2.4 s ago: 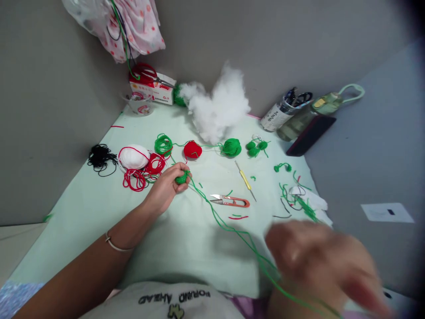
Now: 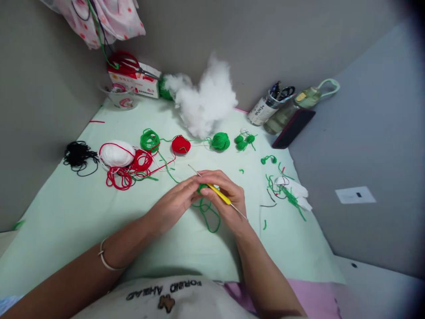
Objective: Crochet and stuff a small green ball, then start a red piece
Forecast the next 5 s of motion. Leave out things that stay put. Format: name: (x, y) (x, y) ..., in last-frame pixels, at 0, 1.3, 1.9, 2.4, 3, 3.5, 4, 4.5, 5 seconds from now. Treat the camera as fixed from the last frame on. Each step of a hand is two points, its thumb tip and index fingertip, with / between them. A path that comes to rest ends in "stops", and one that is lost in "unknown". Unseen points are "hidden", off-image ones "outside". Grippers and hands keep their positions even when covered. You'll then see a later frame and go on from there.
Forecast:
small green crochet ball with trailing yarn: (203, 189) (213, 178) (205, 181) (207, 187) (200, 185) stops
yellow-handled crochet hook: (219, 194) (236, 184) (229, 187) (232, 190) (233, 194) (239, 207) (245, 180) (246, 183) (246, 192)
left hand: (203, 178)/(209, 187) (209, 186)/(201, 174) (208, 188)/(201, 152) (206, 192)/(210, 169) (204, 192)/(196, 143) (209, 195)/(201, 150) (204, 198)/(206, 153) (200, 193)/(210, 158) (204, 193)/(205, 155)
right hand: (202, 189)/(198, 181) (221, 173)/(221, 171) (214, 178)/(214, 174) (214, 178)/(212, 173) (213, 184)/(209, 176) (217, 186)/(212, 180) (231, 179)/(220, 182) (226, 182)/(214, 186) (221, 188)/(210, 186)

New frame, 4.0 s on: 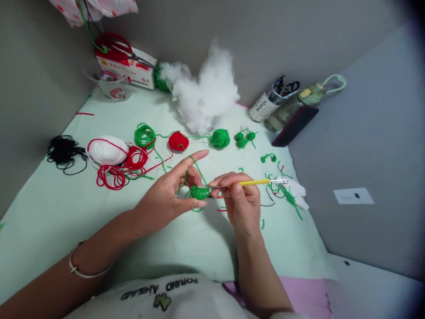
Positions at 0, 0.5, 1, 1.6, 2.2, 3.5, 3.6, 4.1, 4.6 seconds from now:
yellow-handled crochet hook: (249, 183) (249, 187) (250, 197) (241, 228) (246, 187) (246, 199) (253, 188) (241, 186) (245, 182)
left hand: (204, 201)/(207, 153) (199, 196)/(211, 159) (203, 196)/(205, 155) (204, 189)/(207, 161) (191, 202)/(206, 162) (200, 187)/(208, 163) (196, 185)/(209, 164) (205, 202)/(207, 164) (203, 203)/(207, 170)
right hand: (234, 183)/(221, 186) (228, 186)/(215, 190) (222, 192)/(211, 191) (217, 198)/(209, 192) (227, 187)/(218, 189) (223, 189)/(215, 181) (237, 183)/(226, 180) (225, 185)/(214, 184) (232, 183)/(218, 187)

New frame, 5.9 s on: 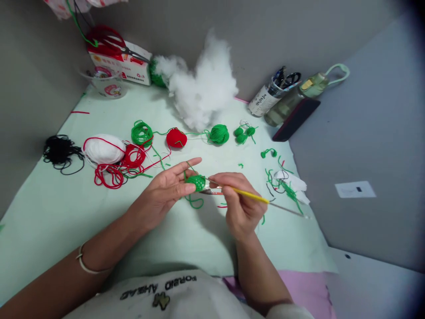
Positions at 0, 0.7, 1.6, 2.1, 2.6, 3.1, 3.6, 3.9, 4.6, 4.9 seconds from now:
small green crochet ball with trailing yarn: (197, 183) (202, 185) (198, 182) (198, 183) (198, 183) (200, 185) (201, 185) (200, 184) (196, 184) (201, 190)
yellow-handled crochet hook: (247, 194) (238, 180) (251, 177) (250, 179) (251, 179) (249, 179) (248, 180) (246, 184) (252, 180) (239, 181)
left hand: (198, 184)/(202, 160) (203, 190)/(204, 162) (196, 179)/(205, 172) (195, 180)/(203, 174) (195, 181)/(203, 176) (197, 183)/(203, 175) (200, 184)/(202, 179) (201, 186)/(202, 177) (196, 182)/(209, 166) (202, 193)/(206, 165)
right hand: (222, 186)/(213, 180) (222, 178)/(212, 175) (236, 172)/(225, 172) (235, 175)/(223, 176) (237, 174)/(224, 177) (234, 175)/(222, 176) (232, 176)/(221, 178) (227, 180)/(217, 180) (235, 176)/(226, 175) (225, 178)/(215, 179)

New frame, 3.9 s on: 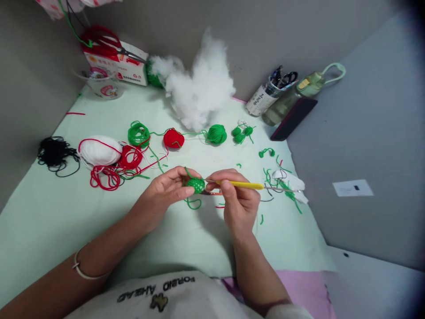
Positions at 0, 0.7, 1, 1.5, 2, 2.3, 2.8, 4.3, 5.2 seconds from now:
small green crochet ball with trailing yarn: (196, 185) (192, 185) (197, 191) (193, 192) (191, 195) (190, 195) (188, 193) (194, 192) (190, 192)
yellow-handled crochet hook: (242, 184) (247, 180) (234, 181) (233, 181) (234, 179) (231, 181) (224, 190) (231, 228) (237, 180)
left hand: (196, 187)/(198, 178) (191, 184)/(205, 167) (198, 195)/(202, 166) (204, 200)/(204, 170) (197, 200)/(205, 173) (196, 200)/(204, 173) (197, 195)/(200, 172) (197, 192)/(202, 166) (191, 182)/(203, 170)
right hand: (223, 180)/(212, 181) (231, 176)/(222, 176) (221, 179)/(211, 179) (216, 181)/(206, 183) (217, 183)/(206, 189) (214, 186)/(203, 192) (205, 191)/(194, 193) (209, 203)/(199, 197) (224, 179)/(214, 181)

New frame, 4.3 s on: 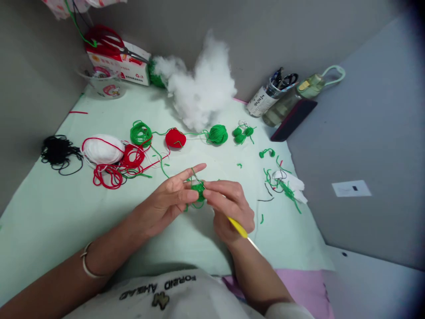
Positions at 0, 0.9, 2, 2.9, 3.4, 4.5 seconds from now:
yellow-handled crochet hook: (236, 225) (241, 179) (240, 178) (243, 181) (243, 176) (245, 180)
left hand: (202, 191)/(204, 165) (195, 181)/(206, 169) (204, 191)/(208, 166) (204, 192)/(206, 165) (199, 186)/(205, 168) (197, 184)/(204, 171)
right hand: (213, 202)/(204, 195) (227, 178)/(218, 180) (228, 178)/(217, 180) (224, 179)/(216, 178) (229, 173)/(219, 175) (229, 177)/(220, 179)

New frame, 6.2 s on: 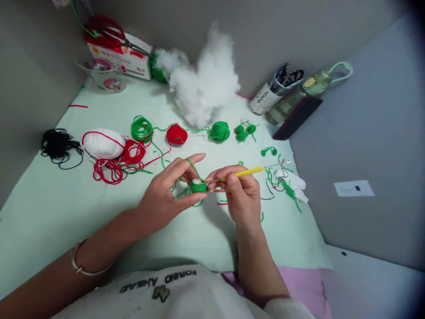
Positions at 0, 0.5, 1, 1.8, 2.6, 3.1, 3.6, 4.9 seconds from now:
yellow-handled crochet hook: (244, 173) (236, 201) (233, 227) (244, 207) (244, 176) (243, 185) (230, 179) (230, 179)
left hand: (206, 193)/(205, 155) (203, 188)/(201, 156) (204, 183)/(199, 153) (199, 180)/(204, 159) (193, 176)/(208, 165) (207, 197)/(211, 169) (206, 195)/(207, 159) (202, 193)/(206, 179)
right hand: (229, 173)/(217, 178) (213, 192)/(201, 190) (212, 194)/(198, 191) (219, 192)/(211, 185) (232, 174)/(219, 185) (223, 180)/(211, 180) (207, 181)/(200, 178) (203, 175)/(202, 183)

